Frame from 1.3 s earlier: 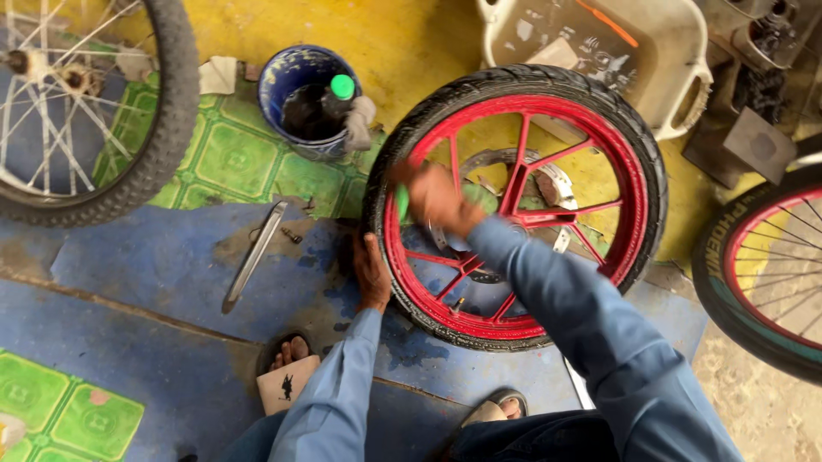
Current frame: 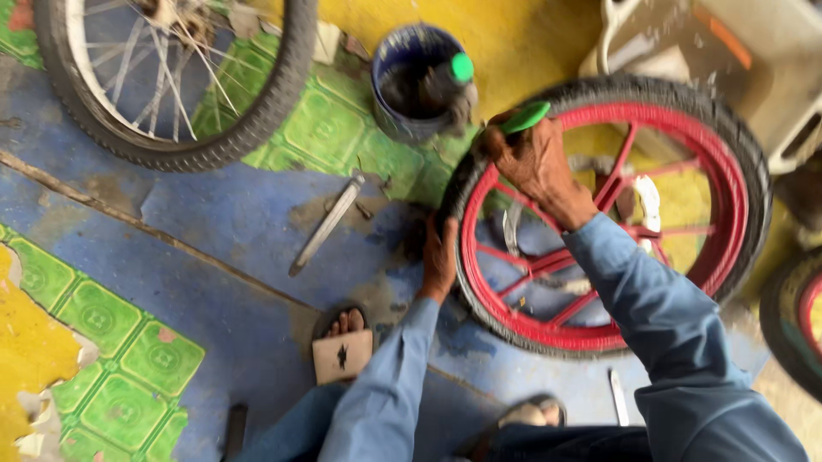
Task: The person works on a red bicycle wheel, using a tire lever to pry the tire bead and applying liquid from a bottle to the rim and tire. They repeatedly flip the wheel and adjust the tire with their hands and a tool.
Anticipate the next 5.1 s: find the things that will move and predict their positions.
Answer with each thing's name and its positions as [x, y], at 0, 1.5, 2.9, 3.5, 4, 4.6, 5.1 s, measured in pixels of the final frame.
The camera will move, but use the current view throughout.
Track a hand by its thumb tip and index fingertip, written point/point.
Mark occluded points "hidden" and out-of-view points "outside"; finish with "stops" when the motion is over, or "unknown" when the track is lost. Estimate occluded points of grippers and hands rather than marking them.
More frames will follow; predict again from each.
green-handled brush: [521, 121] [650, 119] [405, 67] [405, 67] [405, 67] [405, 67] hidden
grey rag: [462, 109] [462, 109] hidden [428, 130] [404, 119] hidden hidden
left hand: [450, 219]/[439, 205] [447, 217]/[417, 205] [357, 158]/[401, 138] [386, 91]/[420, 75] [385, 87]/[423, 85] [497, 60]/[484, 55] outside
right hand: [487, 136]/[479, 141] [630, 119]/[644, 102] [441, 118]/[454, 68] [414, 170]/[410, 127] [394, 125]/[408, 97] [535, 115]/[528, 134] outside/[817, 458]

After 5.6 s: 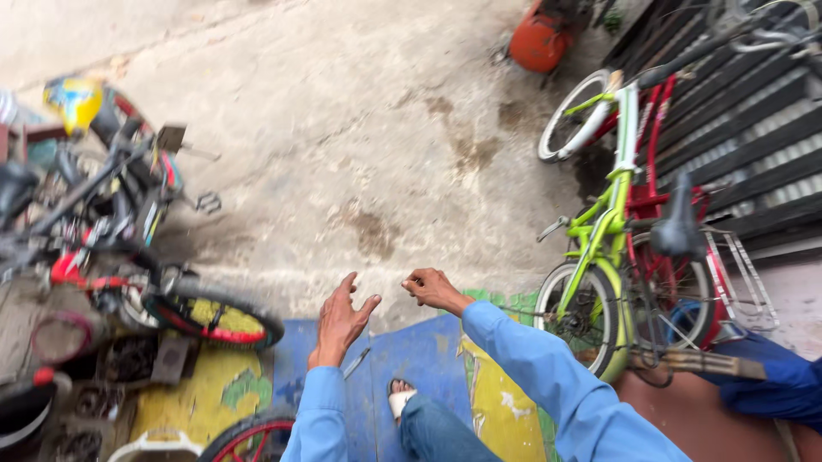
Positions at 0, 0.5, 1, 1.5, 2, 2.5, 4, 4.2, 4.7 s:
left hand: [377, 299]/[351, 274] [444, 163]/[423, 138] [491, 17]/outside outside outside outside outside outside outside
right hand: [400, 282]/[404, 288] [461, 154]/[461, 164] [508, 13]/[505, 27] outside outside outside outside unknown

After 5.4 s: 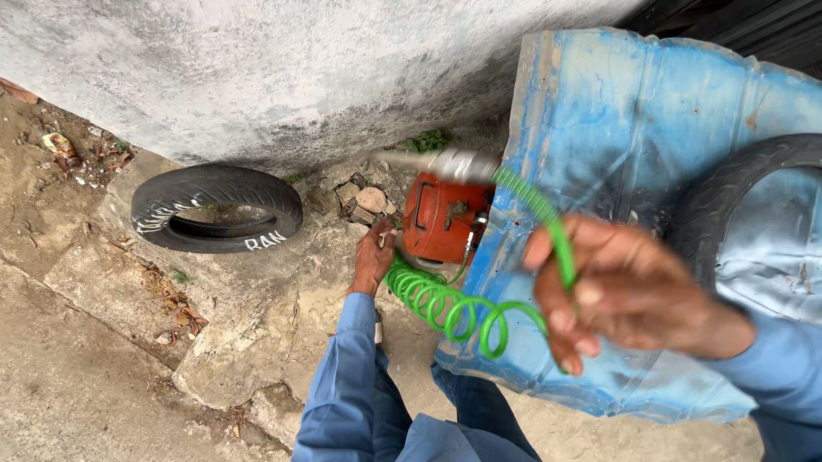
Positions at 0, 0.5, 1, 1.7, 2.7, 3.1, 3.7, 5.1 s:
green coiled air hose with metal nozzle: [473, 316] [406, 392] [464, 435] outside outside outside [774, 455] outside
left hand: [399, 223]/[391, 210] [438, 258]/[428, 238] [559, 276]/[562, 244] [535, 317]/[536, 296] [534, 417]/[528, 397] outside outside outside
right hand: [592, 292]/[545, 271] [477, 439]/[456, 440] unknown

